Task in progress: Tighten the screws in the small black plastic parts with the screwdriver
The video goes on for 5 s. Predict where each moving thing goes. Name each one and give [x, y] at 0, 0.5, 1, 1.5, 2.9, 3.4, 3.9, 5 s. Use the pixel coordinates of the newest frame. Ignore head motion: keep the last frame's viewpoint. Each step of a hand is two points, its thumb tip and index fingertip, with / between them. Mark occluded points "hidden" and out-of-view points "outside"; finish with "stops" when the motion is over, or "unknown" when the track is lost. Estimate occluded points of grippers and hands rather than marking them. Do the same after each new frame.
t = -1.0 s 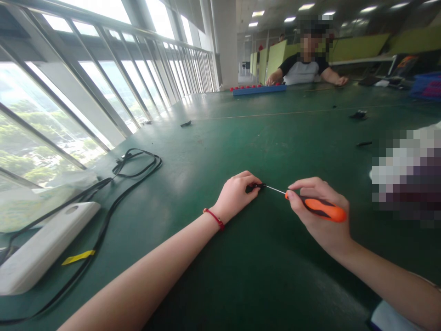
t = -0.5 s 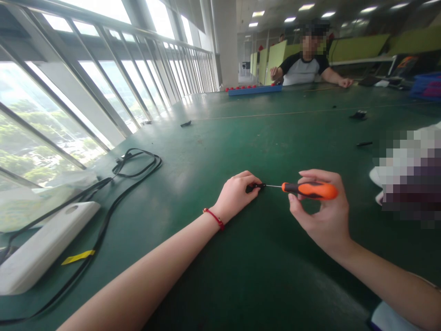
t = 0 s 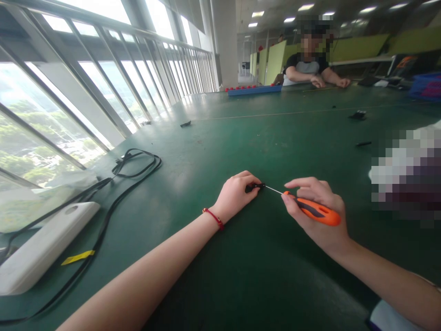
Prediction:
orange and black screwdriver: [306, 206] [302, 193] [302, 205] [304, 194] [309, 204] [298, 191] [310, 201] [300, 194]
left hand: [257, 189]/[262, 187] [257, 189]/[262, 187] [256, 188]/[262, 187] [257, 188]/[262, 187] [257, 188]/[262, 187] [256, 184]/[257, 179] [256, 187]/[258, 186] [256, 189]/[259, 188]
right hand: [283, 196]/[287, 188] [287, 196]/[297, 175] [283, 197]/[288, 187] [287, 195]/[295, 180] [289, 194]/[290, 194] [285, 190]/[285, 186] [292, 195]/[294, 197] [287, 197]/[294, 183]

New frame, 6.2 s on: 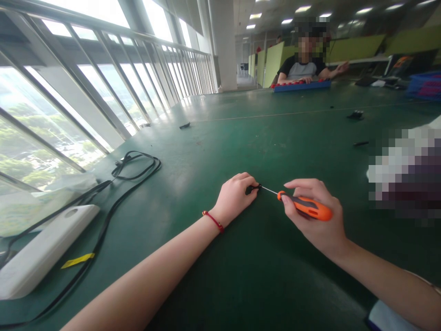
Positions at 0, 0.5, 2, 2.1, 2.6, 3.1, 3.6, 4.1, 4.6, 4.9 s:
orange and black screwdriver: [299, 203] [298, 207] [296, 190] [295, 189] [293, 188] [292, 188] stops
small black plastic part: [253, 188] [253, 187] [252, 188] [252, 187] [254, 193] [217, 161] [133, 192] stops
left hand: [255, 189]/[258, 190] [255, 189]/[258, 189] [256, 189]/[259, 188] [256, 188]/[258, 187] [258, 196]/[260, 196] [225, 166]/[225, 165] [138, 198]/[136, 196] [131, 195]/[132, 193] [135, 197]/[132, 194] [135, 198]/[133, 194]
right hand: [283, 199]/[287, 189] [282, 201]/[287, 189] [284, 185]/[288, 182] [283, 186]/[286, 182] [281, 187]/[283, 182] [281, 187]/[283, 184] [279, 190]/[280, 186] stops

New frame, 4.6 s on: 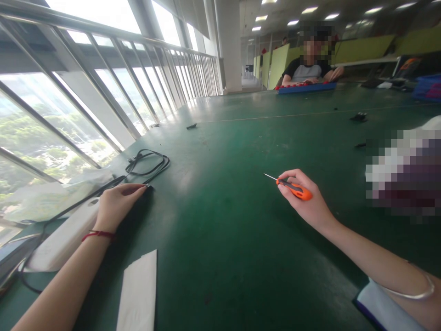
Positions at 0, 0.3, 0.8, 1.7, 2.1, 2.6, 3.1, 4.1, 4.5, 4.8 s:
small black plastic part: [147, 187] [148, 188] [149, 189] [239, 172] [249, 178] stops
left hand: [147, 190]/[145, 188] [148, 192]/[145, 188] [148, 189]/[146, 191] [242, 175]/[243, 174] [252, 179]/[255, 179] stops
right hand: [279, 187]/[280, 183] [279, 187]/[280, 183] [278, 188]/[280, 184] [283, 187]/[286, 183] [284, 187]/[285, 186] [283, 187]/[284, 187] [285, 187]/[286, 187] [284, 185]/[289, 174] stops

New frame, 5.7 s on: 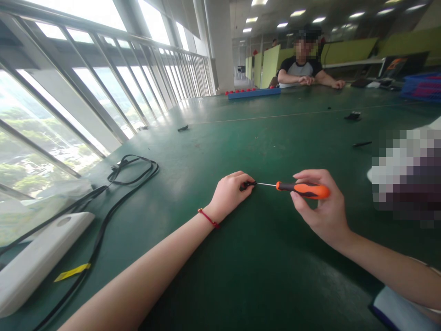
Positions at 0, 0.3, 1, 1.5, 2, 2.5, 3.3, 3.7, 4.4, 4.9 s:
orange and black screwdriver: [296, 188] [296, 193] [295, 190] [297, 197] [295, 191] [294, 200] [296, 194] [294, 187] [296, 198] [296, 192]
right hand: [291, 193]/[295, 182] [288, 194]/[290, 184] [288, 195]/[294, 182] [286, 195]/[290, 187] [288, 196]/[291, 183] [286, 199]/[287, 189] [288, 196]/[292, 185] [291, 197]/[294, 181] [287, 198]/[289, 182] [289, 195]/[292, 183]

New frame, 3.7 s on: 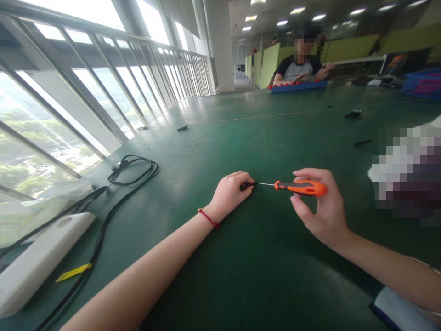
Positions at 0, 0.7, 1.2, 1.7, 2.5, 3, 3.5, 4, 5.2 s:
orange and black screwdriver: [294, 187] [296, 198] [296, 191] [296, 197] [295, 186] [294, 191] [297, 189] [298, 192] [297, 198]
left hand: [251, 187]/[254, 186] [250, 187]/[253, 186] [251, 187]/[253, 186] [251, 187]/[254, 186] [251, 187]/[254, 186] [251, 187]/[253, 186] [253, 188]/[248, 175] [250, 186]/[253, 183] [251, 185]/[255, 186]
right hand: [290, 196]/[293, 180] [286, 197]/[288, 181] [288, 194]/[292, 183] [286, 195]/[289, 185] [286, 195]/[289, 179] [286, 195]/[288, 186] [286, 192]/[285, 189] [287, 193]/[285, 191] [286, 195]/[290, 184]

